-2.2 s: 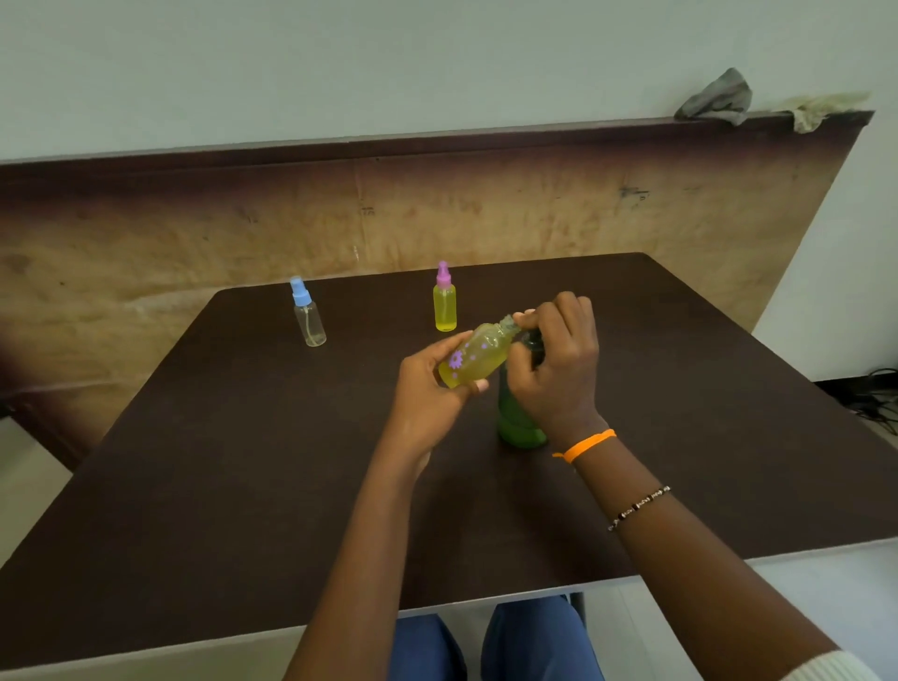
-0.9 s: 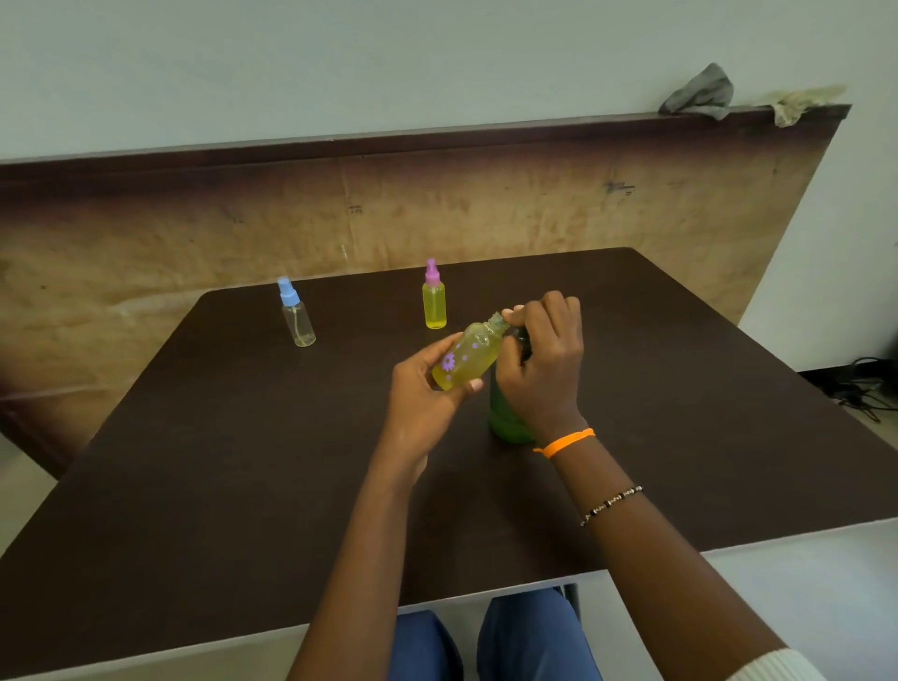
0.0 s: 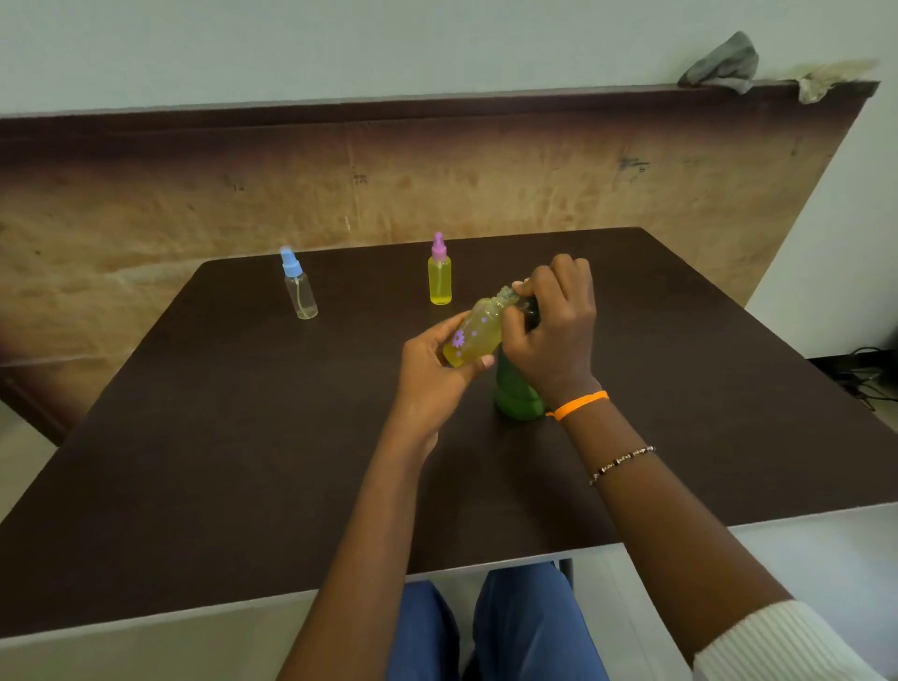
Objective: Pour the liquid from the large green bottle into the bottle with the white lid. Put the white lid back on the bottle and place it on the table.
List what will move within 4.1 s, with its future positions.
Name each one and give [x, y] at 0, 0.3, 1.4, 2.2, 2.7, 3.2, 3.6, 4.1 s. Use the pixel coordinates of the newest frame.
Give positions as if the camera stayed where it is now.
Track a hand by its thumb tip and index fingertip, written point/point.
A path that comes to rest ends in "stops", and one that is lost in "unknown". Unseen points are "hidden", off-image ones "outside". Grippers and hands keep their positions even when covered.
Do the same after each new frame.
small clear bottle with purple print: [477, 331] [474, 329] [482, 337] [491, 335] [490, 336] [484, 348] [478, 369] [482, 357]
white spray lid: hidden hidden [565, 404] [565, 404] [565, 404] [565, 404] [565, 404] [609, 360]
left hand: [491, 364]/[481, 309] [489, 361]/[481, 307] [495, 364]/[485, 327] [503, 364]/[491, 317] [502, 363]/[492, 319] [497, 381]/[487, 342] [492, 401]/[481, 359] [498, 389]/[487, 344]
right hand: [526, 300]/[527, 303] [527, 290]/[526, 294] [552, 288]/[526, 286] [547, 289]/[535, 304] [544, 295]/[532, 305] [579, 294]/[545, 265] [589, 367]/[575, 354] [594, 359]/[603, 348]

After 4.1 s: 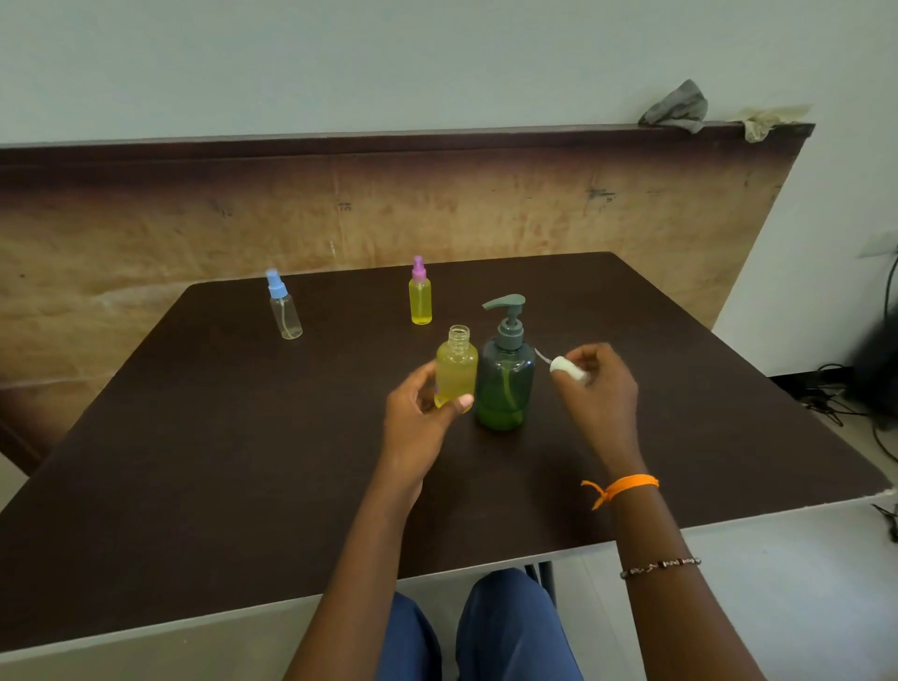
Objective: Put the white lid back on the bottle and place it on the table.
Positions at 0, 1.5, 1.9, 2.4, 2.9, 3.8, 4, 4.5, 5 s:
small clear bottle with purple print: [455, 369] [422, 341] [426, 343] [431, 342] [421, 334] [423, 307] [424, 315] stops
white spray lid: [568, 369] [444, 263] [443, 273] [445, 283] [431, 264] [429, 212] [423, 220] [424, 209] [423, 235]
left hand: [469, 399]/[459, 357] [429, 363]/[419, 323] [427, 359]/[426, 322] [434, 357]/[424, 316] [433, 348]/[412, 309] [394, 295]/[462, 295] [425, 303]/[469, 303] [424, 286]/[480, 306] [457, 330]/[452, 328]
right hand: [559, 371]/[567, 360] [445, 265]/[437, 252] [453, 294]/[428, 277] [411, 275]/[457, 286] [418, 268]/[417, 264] [429, 216]/[401, 213] [418, 225]/[396, 228] [421, 213]/[389, 218] [420, 237]/[401, 246]

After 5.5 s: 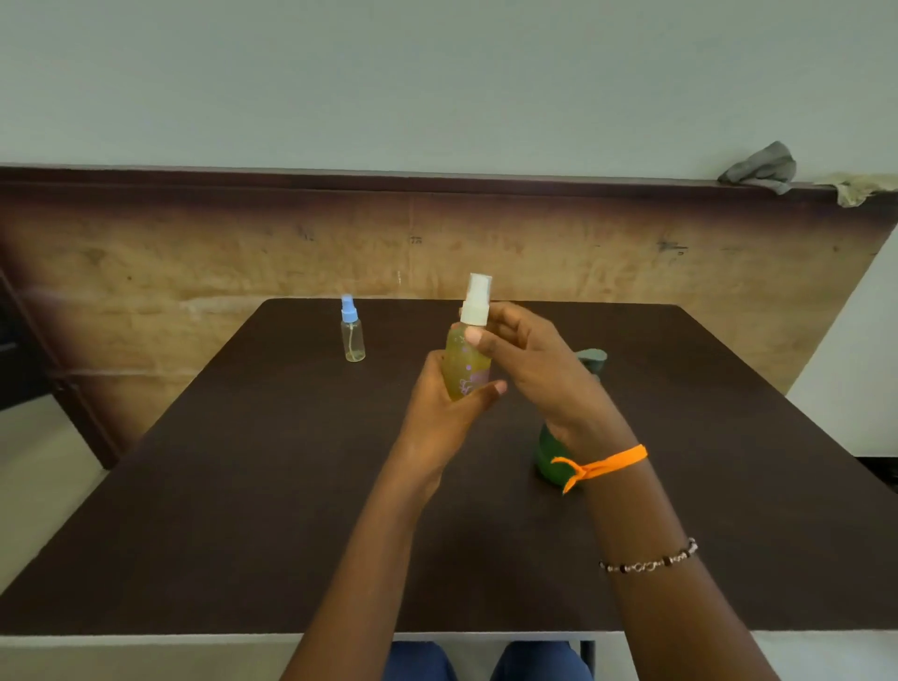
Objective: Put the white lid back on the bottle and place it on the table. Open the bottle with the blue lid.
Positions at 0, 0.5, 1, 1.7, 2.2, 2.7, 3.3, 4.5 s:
small clear bottle with purple print: [467, 361] [429, 339] [418, 341] stops
white spray lid: [477, 299] [439, 303] [420, 308] stops
slim clear bottle: [352, 341] [352, 341] [352, 341] [352, 342] [405, 341] [475, 372] [494, 390] [506, 396]
blue spray lid: [348, 309] [348, 309] [348, 309] [351, 309] [417, 296] [499, 309] [528, 338] [551, 340]
left hand: [511, 380]/[482, 359] [410, 358]/[391, 335] [393, 354]/[383, 339] [332, 353]/[330, 336] [418, 366]/[413, 327] [507, 382]/[483, 350] [511, 397]/[514, 366] [520, 401]/[510, 388]
right hand: [464, 331]/[459, 314] [421, 334]/[433, 316] [406, 337]/[421, 317] [345, 344]/[358, 335] [390, 343]/[412, 340] [475, 303]/[518, 351] [498, 339]/[514, 343] [541, 361]/[528, 346]

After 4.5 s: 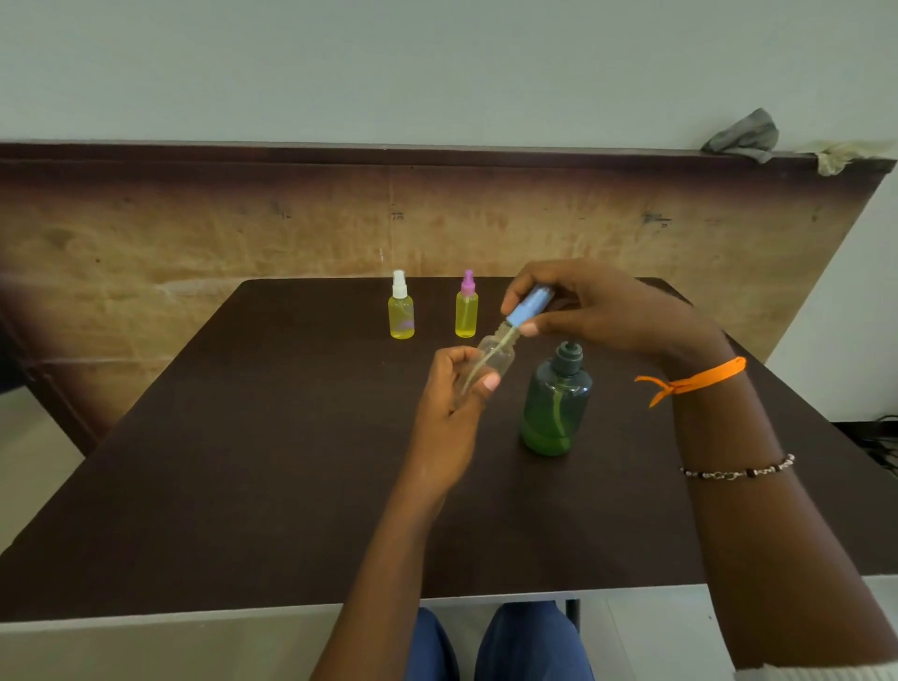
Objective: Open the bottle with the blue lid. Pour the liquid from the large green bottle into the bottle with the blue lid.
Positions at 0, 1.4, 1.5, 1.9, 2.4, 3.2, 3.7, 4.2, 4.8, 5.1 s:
slim clear bottle: [485, 365] [504, 390] [505, 390] [513, 390] [523, 361] [515, 353] [517, 358] stops
blue spray lid: [529, 306] [589, 442] stops
left hand: [500, 370]/[490, 358] [506, 395]/[501, 376] [507, 397]/[503, 379] [512, 397]/[510, 379] [527, 375]/[516, 354] [523, 369]/[508, 346] [527, 373]/[514, 347] stops
right hand: [520, 330]/[507, 315] [624, 420]/[613, 414] [633, 423]/[616, 414] [627, 395]/[607, 382] [585, 347]/[553, 314] [579, 326]/[556, 328] [584, 321]/[553, 336] [577, 320]/[557, 338] [559, 341]/[555, 343] [577, 337]/[556, 342]

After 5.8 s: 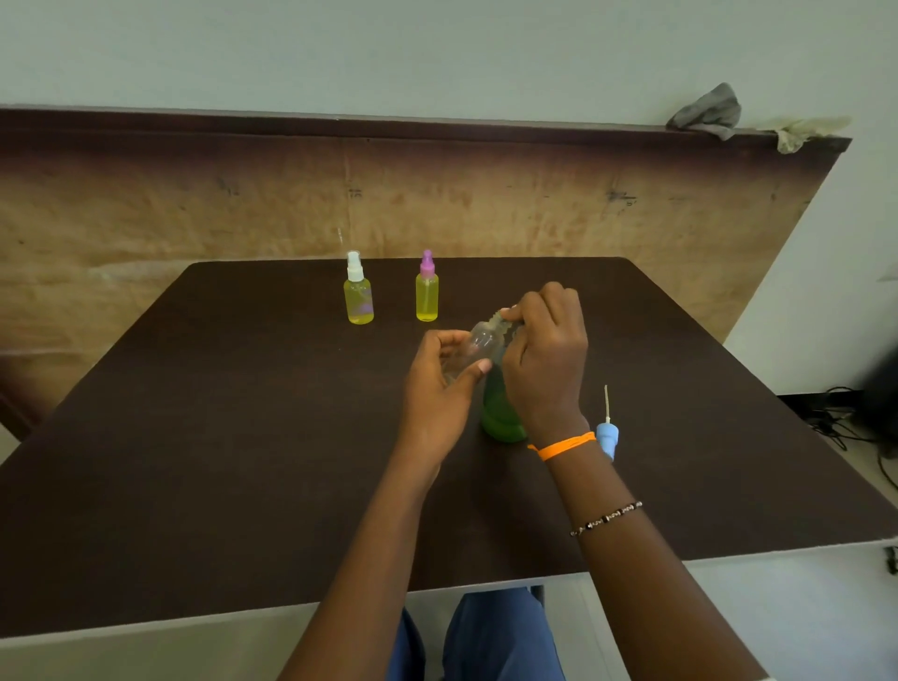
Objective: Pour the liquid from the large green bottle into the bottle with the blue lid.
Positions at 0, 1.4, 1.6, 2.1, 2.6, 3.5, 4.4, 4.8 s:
left hand: [488, 357]/[474, 334] [488, 358]/[474, 333] [482, 358]/[468, 327] [471, 367]/[464, 321] [476, 370]/[460, 330] [473, 365]/[458, 326] [471, 363]/[457, 323] [478, 360]/[464, 322]
right hand: [534, 318]/[512, 325] [536, 315]/[517, 328] [536, 312]/[514, 319] [534, 308]/[512, 317] [538, 312]/[516, 317] [516, 307]/[515, 320] [525, 322]/[514, 305] [534, 318]/[520, 305]

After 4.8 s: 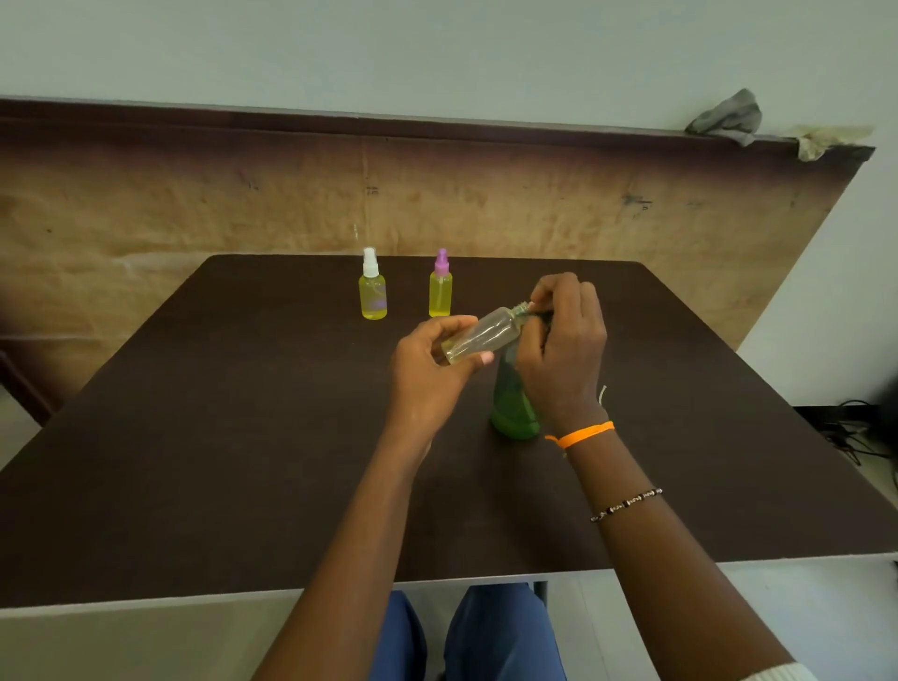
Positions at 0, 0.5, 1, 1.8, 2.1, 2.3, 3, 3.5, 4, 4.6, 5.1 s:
right hand: [547, 316]/[533, 302] [542, 316]/[527, 305] [547, 312]/[527, 306] [553, 312]/[531, 322] [555, 304]/[532, 313] [555, 312]/[533, 323] [556, 303]/[534, 310] [526, 313]/[529, 319] [525, 318]/[528, 323] [525, 325]/[528, 327] [529, 327]/[531, 326]

